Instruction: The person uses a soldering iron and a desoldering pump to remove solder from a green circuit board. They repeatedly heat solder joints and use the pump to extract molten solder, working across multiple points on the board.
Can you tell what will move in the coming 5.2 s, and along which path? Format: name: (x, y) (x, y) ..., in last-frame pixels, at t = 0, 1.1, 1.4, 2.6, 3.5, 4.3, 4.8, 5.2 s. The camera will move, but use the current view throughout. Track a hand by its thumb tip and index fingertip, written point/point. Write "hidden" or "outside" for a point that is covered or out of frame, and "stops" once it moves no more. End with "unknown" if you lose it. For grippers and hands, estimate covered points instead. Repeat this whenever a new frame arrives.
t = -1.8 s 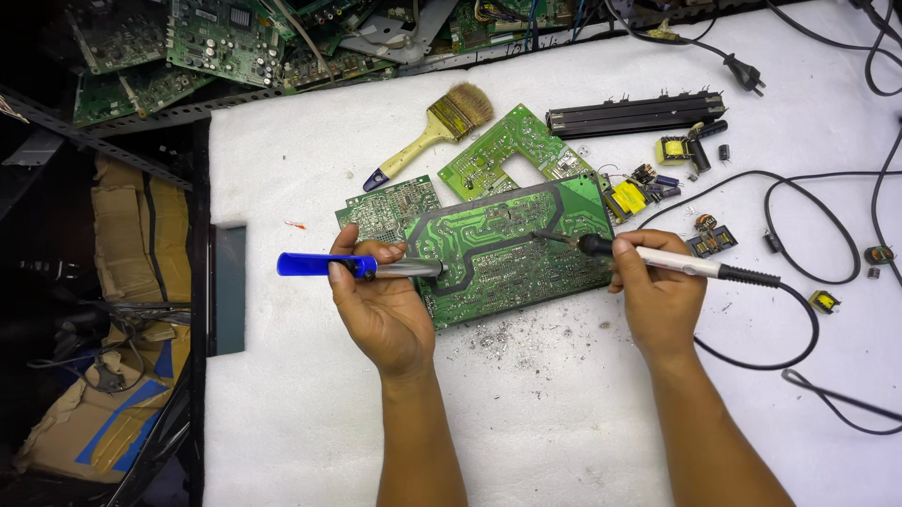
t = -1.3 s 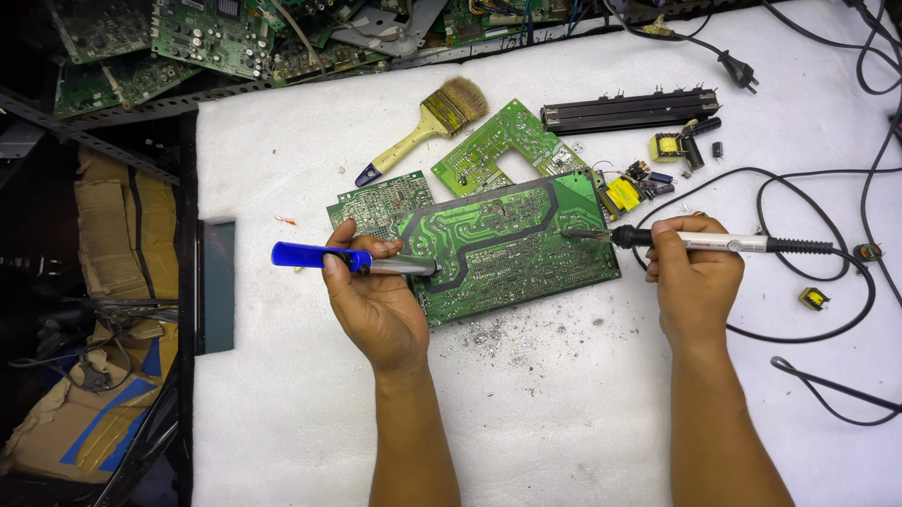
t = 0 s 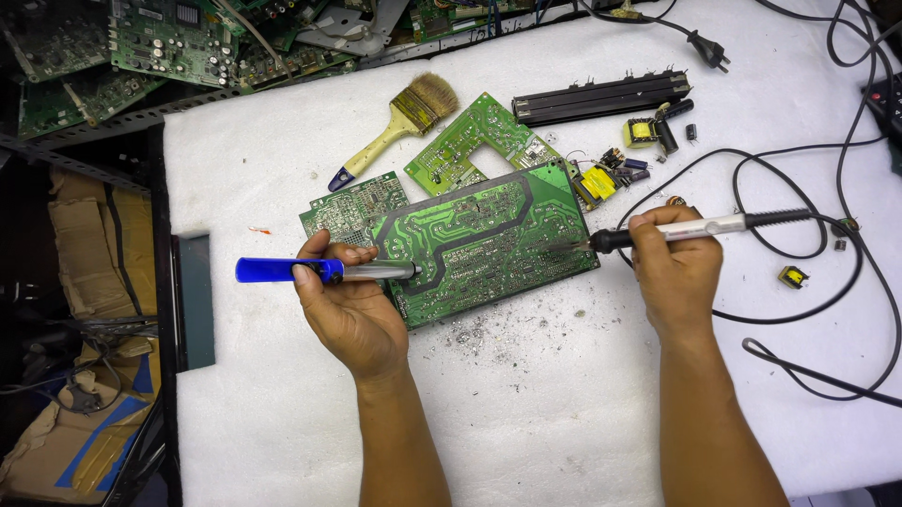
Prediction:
blue and silver desoldering pump: (330, 270) (330, 270) (330, 268) (338, 265) (445, 253) (459, 253) (355, 282) (340, 277)
white and black soldering iron: (669, 234) (659, 236) (656, 238) (642, 239) (640, 243) (671, 236) (688, 220) (656, 228)
left hand: (298, 274)/(321, 236) (299, 271)/(328, 238) (296, 274)/(325, 235) (336, 259)/(326, 230) (451, 252)/(443, 220) (470, 252)/(461, 223) (274, 347)/(367, 269) (295, 278)/(315, 236)
right hand: (636, 223)/(633, 228) (626, 222)/(625, 227) (628, 222)/(625, 229) (614, 226)/(611, 233) (610, 235)/(607, 241) (639, 227)/(637, 230) (676, 198)/(661, 212) (634, 207)/(620, 225)

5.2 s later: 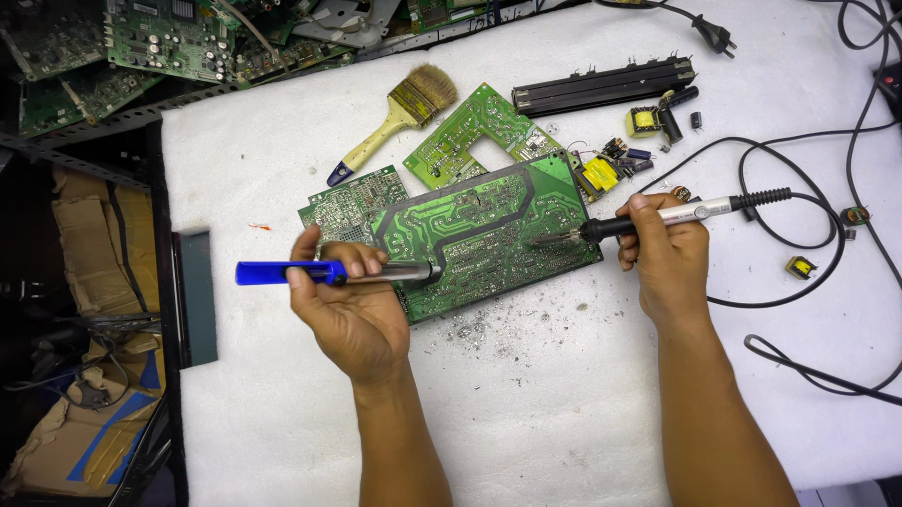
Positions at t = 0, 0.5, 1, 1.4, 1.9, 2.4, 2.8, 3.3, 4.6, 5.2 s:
blue and silver desoldering pump: (335, 272) (329, 268) (377, 258) (389, 256) (389, 255) (391, 257) (393, 257) (394, 258) (362, 283) (363, 273)
white and black soldering iron: (657, 218) (602, 235) (604, 239) (604, 238) (602, 242) (601, 246) (599, 237) (596, 255) (595, 235) (590, 246)
left hand: (291, 273)/(310, 230) (299, 265)/(305, 227) (351, 253)/(367, 219) (367, 250)/(383, 216) (369, 250)/(384, 216) (370, 252)/(385, 217) (374, 252)/(389, 218) (373, 255)/(390, 218) (263, 286)/(325, 283) (307, 266)/(318, 231)
right hand: (635, 196)/(621, 215) (577, 223)/(566, 235) (578, 221)/(570, 235) (578, 223)/(569, 236) (577, 227)/(568, 238) (576, 229)/(566, 241) (573, 230)/(563, 239) (564, 248)/(556, 256) (588, 219)/(566, 222) (584, 235)/(554, 219)

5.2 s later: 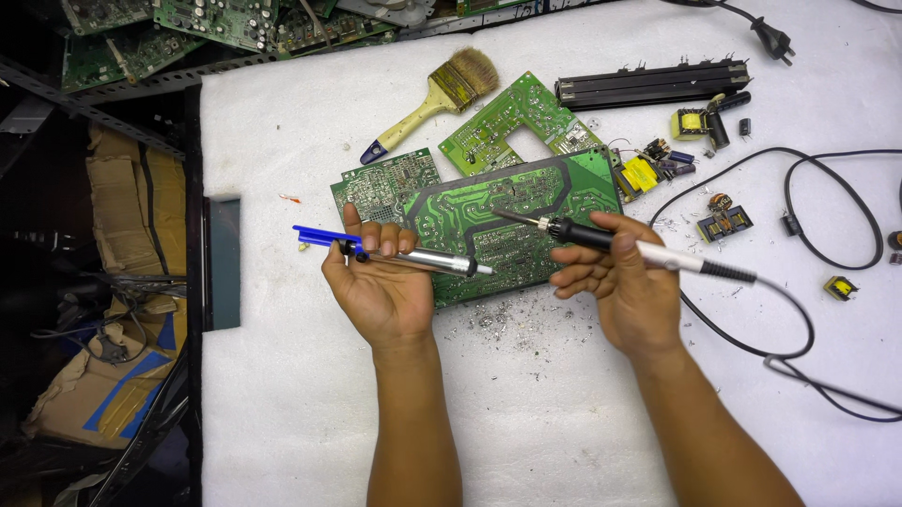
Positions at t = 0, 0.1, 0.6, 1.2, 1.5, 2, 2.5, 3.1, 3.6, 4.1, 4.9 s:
blue and silver desoldering pump: (392, 253) (399, 254) (418, 258) (418, 258) (424, 258) (409, 255) (412, 255) (403, 251) (386, 232) (409, 239) (416, 239)
white and black soldering iron: (627, 246) (607, 257) (579, 282) (580, 279) (577, 280) (588, 286) (623, 269) (684, 242) (630, 240) (645, 230) (637, 224)
left hand: (339, 242)/(351, 208) (341, 246)/(358, 208) (357, 252)/(378, 207) (358, 252)/(378, 207) (363, 252)/(384, 207) (357, 245)/(371, 208) (369, 237)/(382, 208) (352, 238)/(369, 206) (367, 232)/(370, 202) (368, 239)/(406, 205) (376, 232)/(415, 207)
right hand: (622, 235)/(591, 216) (593, 249)/(577, 226) (532, 283)/(550, 263) (533, 280)/(553, 260) (536, 283)/(552, 264) (550, 287)/(561, 270) (596, 268)/(596, 248) (670, 224)/(646, 225) (607, 225)/(592, 235) (624, 215)/(607, 227) (614, 207)/(598, 221)

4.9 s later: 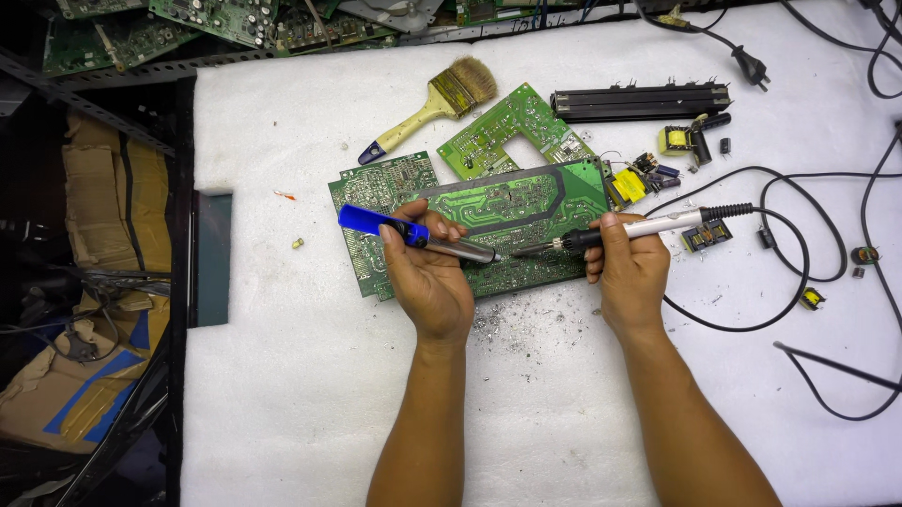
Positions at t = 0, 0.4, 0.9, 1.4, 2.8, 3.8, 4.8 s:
blue and silver desoldering pump: (420, 237) (421, 235) (425, 237) (426, 235) (450, 231) (367, 260) (415, 237)
white and black soldering iron: (630, 231) (629, 229) (623, 226) (626, 227) (655, 231) (638, 237) (634, 238)
left hand: (381, 229)/(419, 205) (383, 228)/(423, 205) (391, 228)/(429, 203) (393, 228)/(430, 204) (448, 227)/(465, 203) (278, 270)/(370, 270) (382, 230)/(398, 201)
right hand: (609, 213)/(593, 227) (606, 213)/(591, 228) (592, 214)/(589, 230) (593, 217)/(591, 233) (625, 217)/(621, 218) (611, 223)/(604, 229) (602, 228)/(598, 232)

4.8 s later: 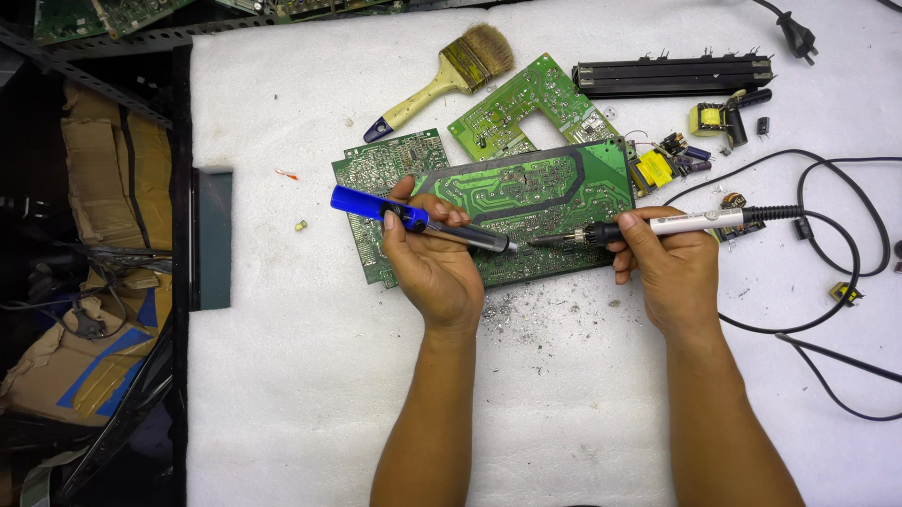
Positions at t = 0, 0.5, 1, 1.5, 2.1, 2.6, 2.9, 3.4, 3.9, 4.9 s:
blue and silver desoldering pump: (424, 223) (430, 218) (437, 216) (479, 205) (367, 246) (381, 243) (375, 230) (385, 207) (405, 212) (434, 214)
white and black soldering iron: (660, 227) (658, 227) (657, 234) (697, 220) (668, 225) (672, 225) (675, 224) (680, 231) (652, 249) (657, 247)
left hand: (389, 215)/(407, 184) (400, 212)/(415, 181) (411, 212)/(424, 181) (495, 211)/(492, 178) (291, 231)/(359, 239) (332, 224)/(340, 196) (327, 223)/(336, 191) (397, 202)/(368, 174) (399, 209)/(392, 174) (447, 207)/(427, 173)
right hand: (624, 215)/(620, 220) (608, 220)/(612, 226) (604, 228)/(605, 224) (663, 201)/(664, 206) (636, 210)/(632, 215) (642, 210)/(635, 213) (644, 214)/(636, 213) (636, 224)/(633, 221) (611, 237)/(608, 234) (614, 238)/(611, 238)

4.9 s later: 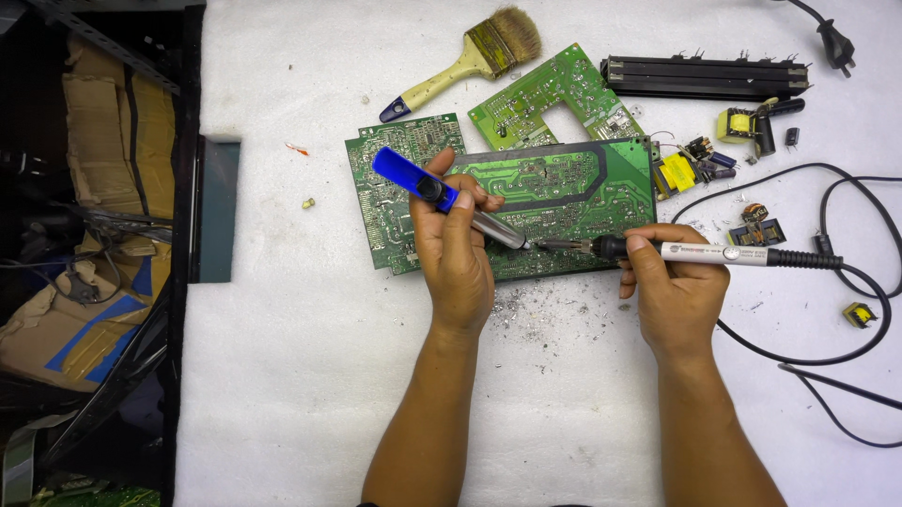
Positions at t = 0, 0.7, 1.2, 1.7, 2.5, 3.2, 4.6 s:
blue and silver desoldering pump: (452, 201) (449, 201) (452, 201) (451, 202) (467, 199) (370, 241) (365, 161)
white and black soldering iron: (676, 252) (678, 259) (678, 249) (672, 231) (697, 227) (689, 231) (633, 240)
left hand: (466, 195)/(448, 157) (463, 197)/(444, 158) (468, 196)/(449, 158) (466, 197)/(447, 157) (486, 200)/(475, 160) (290, 218)/(383, 251) (376, 162)/(335, 119)
right hand: (633, 240)/(629, 239) (632, 244)/(632, 243) (637, 236)/(633, 237) (640, 219)/(632, 226) (669, 211)/(657, 218) (661, 215)/(647, 218) (592, 237)/(588, 230)

